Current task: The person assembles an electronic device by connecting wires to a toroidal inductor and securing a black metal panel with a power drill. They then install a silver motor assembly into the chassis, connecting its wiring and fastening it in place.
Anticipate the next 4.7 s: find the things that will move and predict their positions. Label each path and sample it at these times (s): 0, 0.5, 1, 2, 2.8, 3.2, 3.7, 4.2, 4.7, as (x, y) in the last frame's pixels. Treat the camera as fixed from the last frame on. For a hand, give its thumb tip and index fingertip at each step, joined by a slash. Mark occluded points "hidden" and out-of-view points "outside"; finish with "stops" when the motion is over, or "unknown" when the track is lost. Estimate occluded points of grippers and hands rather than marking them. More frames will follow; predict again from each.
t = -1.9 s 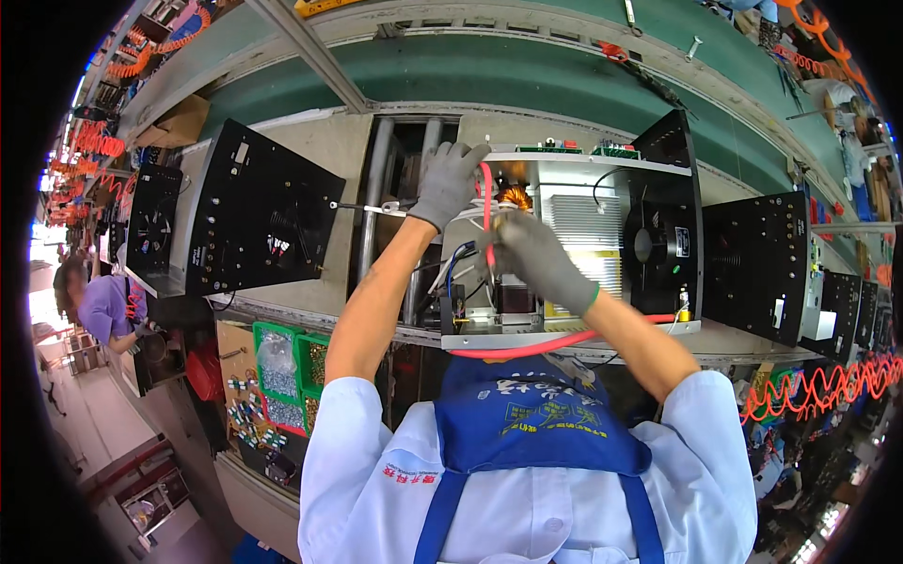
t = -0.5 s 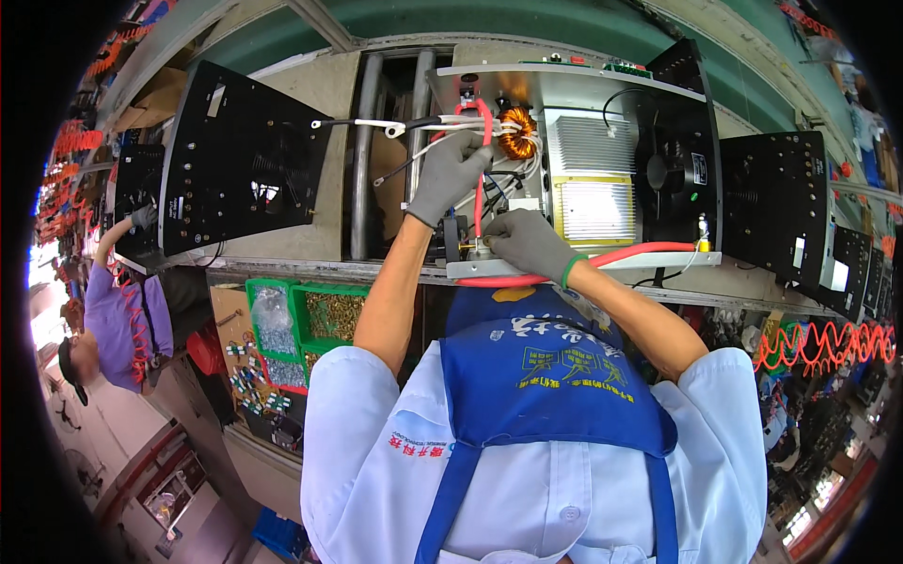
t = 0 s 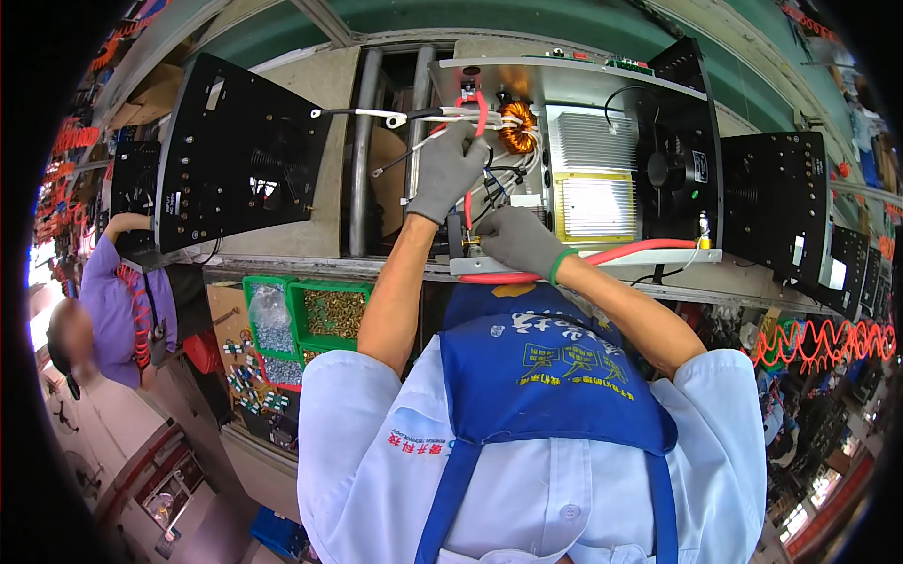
left hand: (482, 142)/(473, 138) (480, 139)/(477, 139) (476, 138)/(475, 142) (474, 140)/(473, 144) (478, 127)/(470, 131) (463, 130)/(465, 133) (468, 161)/(475, 178) (463, 178)/(475, 187) (465, 177)/(473, 185)
right hand: (486, 240)/(484, 236) (476, 243)/(477, 239) (475, 233)/(482, 231) (468, 247)/(484, 242) (474, 112)/(466, 97) (465, 108)/(458, 96) (487, 178)/(491, 170) (467, 240)/(481, 238) (467, 248)/(473, 240)

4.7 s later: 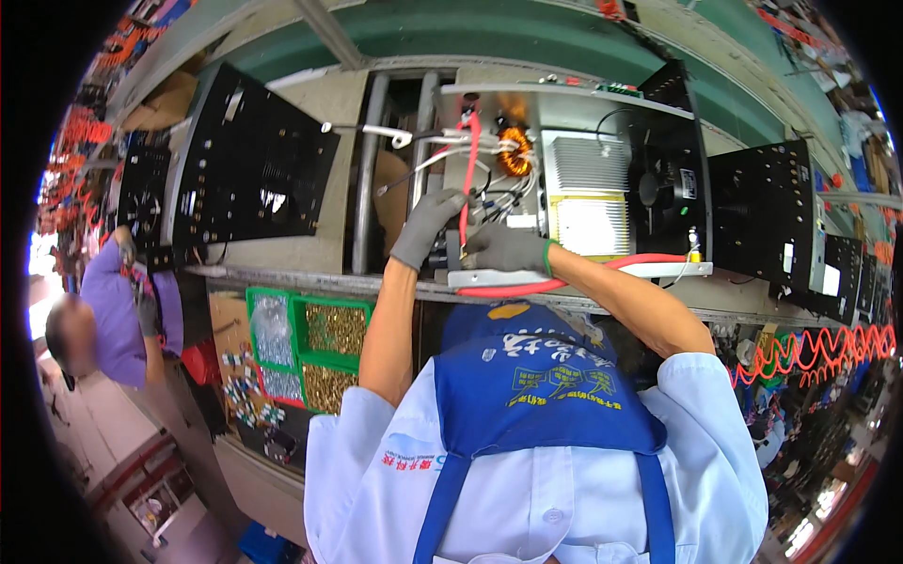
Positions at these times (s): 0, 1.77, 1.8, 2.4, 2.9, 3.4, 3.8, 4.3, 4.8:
long silver ring wrench: hidden (659, 38) (664, 39) (520, 255) (492, 247) (483, 200) (488, 211) (478, 209) (479, 205)
left hand: (464, 197)/(471, 205) (475, 137)/(462, 136) (472, 133)/(462, 131) (470, 151)/(462, 147) (468, 206)/(469, 218) (462, 210)/(464, 223) (466, 209)/(464, 222) stops
right hand: (464, 265)/(471, 259) (763, 61)/(728, 38) (781, 75)/(743, 46) (524, 245)/(519, 262) (489, 244)/(489, 254) (481, 151)/(485, 153) (483, 163)/(481, 170) (493, 162)/(492, 190) (487, 141)/(482, 159)

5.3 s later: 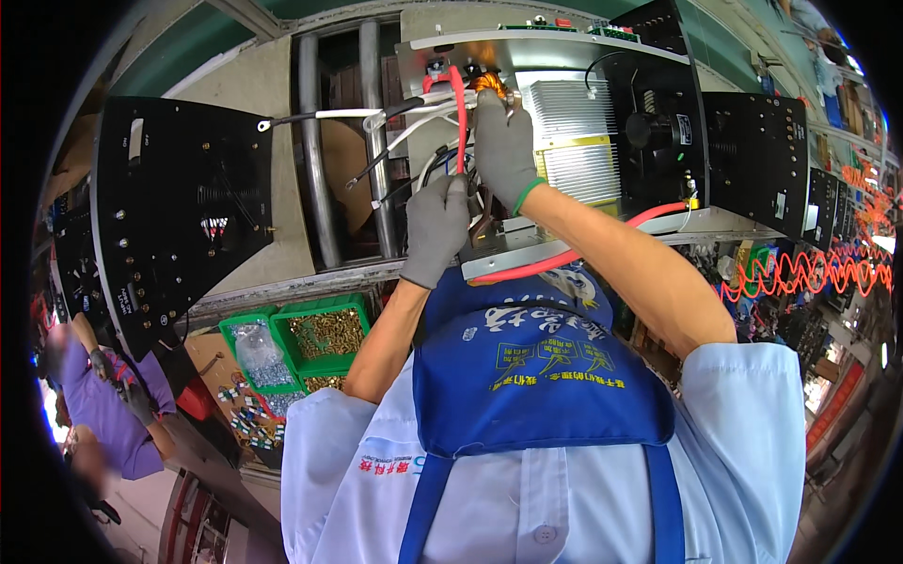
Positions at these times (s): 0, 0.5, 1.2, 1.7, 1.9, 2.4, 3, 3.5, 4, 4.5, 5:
short red cable: (463, 138) (462, 140) (452, 140) (436, 144) (425, 149) (427, 138) (431, 144) (433, 138) (434, 150) (435, 147) (428, 144)
long silver ring wrench: (485, 176) (479, 173) (500, 115) hidden hidden hidden hidden hidden hidden hidden hidden
black fan wire with white plug: (591, 63) (591, 63) (591, 63) (591, 63) (591, 63) (591, 63) (648, 83) (670, 69) (631, 69) (602, 69) (610, 78)
left hand: (460, 177)/(461, 192) (461, 179)/(466, 194) (454, 179)/(449, 192) (443, 183)/(441, 198) (432, 187)/(430, 201) (431, 178)/(427, 187) (431, 177)/(427, 192) (436, 178)/(424, 183) (437, 180)/(431, 192) stops
right hand: (482, 95)/(478, 114) (474, 97)/(476, 118) (473, 96)/(487, 97) unknown

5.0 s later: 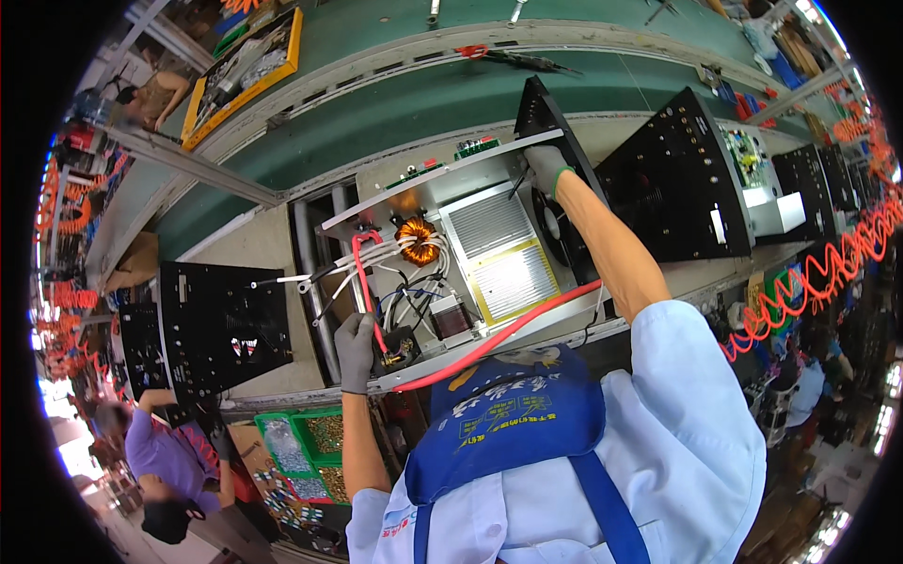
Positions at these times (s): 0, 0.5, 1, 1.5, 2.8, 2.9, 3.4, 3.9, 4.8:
black fan wire with white plug: (522, 180) (530, 169) (525, 153) hidden hidden hidden hidden hidden hidden
thin black lead with white end: (593, 321) (593, 321) (593, 321) (585, 306) (564, 271) (553, 268) (545, 252) (557, 200) hidden
left hand: (370, 314)/(374, 323) (369, 313)/(376, 322) (364, 312)/(368, 317) (358, 309)/(370, 319) (362, 312)/(372, 323) (361, 316)/(371, 327) (364, 315)/(372, 327) (369, 319)/(375, 328) (340, 424)/(338, 422)
right hand: (524, 151)/(517, 155) (526, 154)/(533, 158) (512, 152)/(534, 154) (580, 337)/(575, 331) (539, 157)/(540, 170) (525, 148)/(525, 161) (516, 125)/(526, 129) (494, 62)/(493, 56) (498, 140)/(494, 126)

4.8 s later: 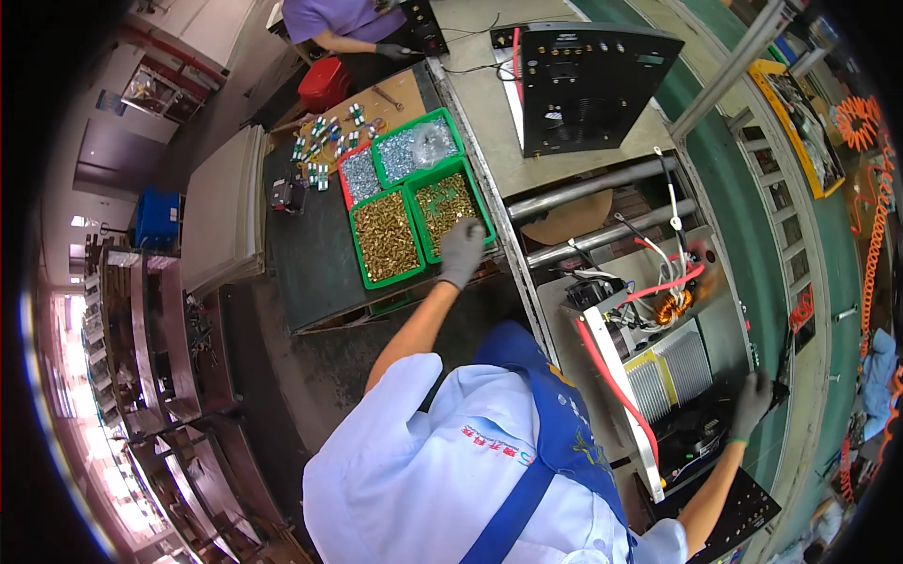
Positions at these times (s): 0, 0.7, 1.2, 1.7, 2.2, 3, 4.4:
long red cable: (621, 392) (621, 392) (621, 392) (629, 398) (642, 399) (652, 406) (651, 391)
left hand: (479, 226)/(478, 223) (408, 192)/(407, 188) (433, 145)/(437, 138) (417, 147)/(416, 137) (441, 150)/(440, 151) (636, 300)/(633, 299) (629, 332)/(643, 316)
right hand: (753, 375)/(759, 368) (613, 345)/(624, 324) (609, 347)/(620, 350) (599, 367)/(614, 325) (624, 366)/(638, 346) (634, 352)/(632, 349) (639, 330)/(625, 339)

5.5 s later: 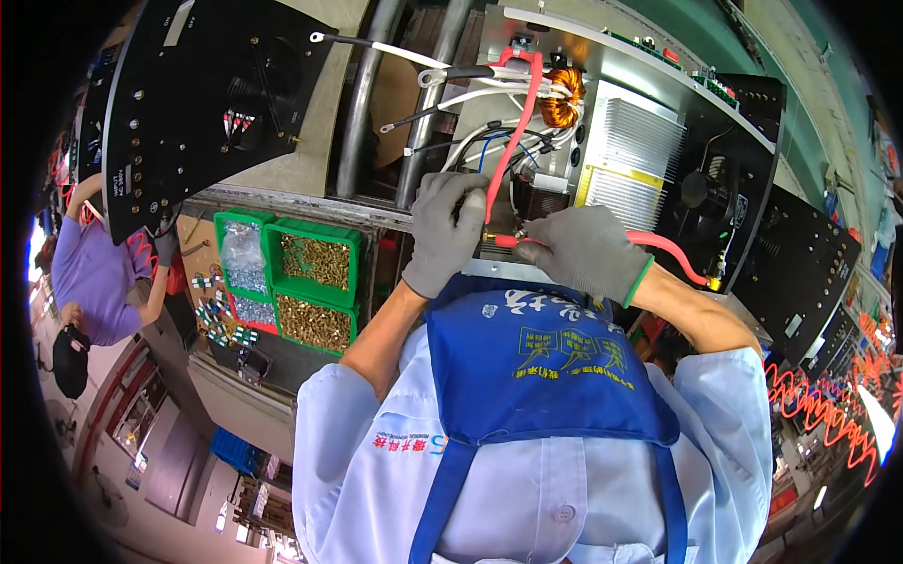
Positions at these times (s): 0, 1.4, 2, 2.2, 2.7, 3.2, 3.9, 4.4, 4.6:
short red cable: (516, 135) (522, 130) (503, 103) (479, 91) (502, 75) (483, 82) (500, 151) stops
long red cable: (614, 240) (620, 235) (585, 187) (585, 187) (585, 187) (585, 187) (615, 208) stops
pneumatic screwdriver with orange hose: hidden hidden hidden (692, 314) (691, 314) (721, 446) (585, 378) (543, 383) (529, 389)
left hand: (477, 194)/(482, 184) (514, 228)/(514, 216) (467, 205)/(472, 187) (437, 193)/(444, 184) (447, 195)/(442, 178) (452, 188)/(449, 167) (484, 214)/(488, 203) (484, 214)/(480, 207) (484, 215)/(480, 207)
right hand: (525, 250)/(545, 244) (528, 227)/(541, 219) (665, 295)/(660, 290) (669, 317)/(670, 322) (680, 318)/(683, 317) (725, 454)/(732, 452) (539, 326)/(570, 323) (509, 325)/(538, 325) (500, 333)/(520, 337)

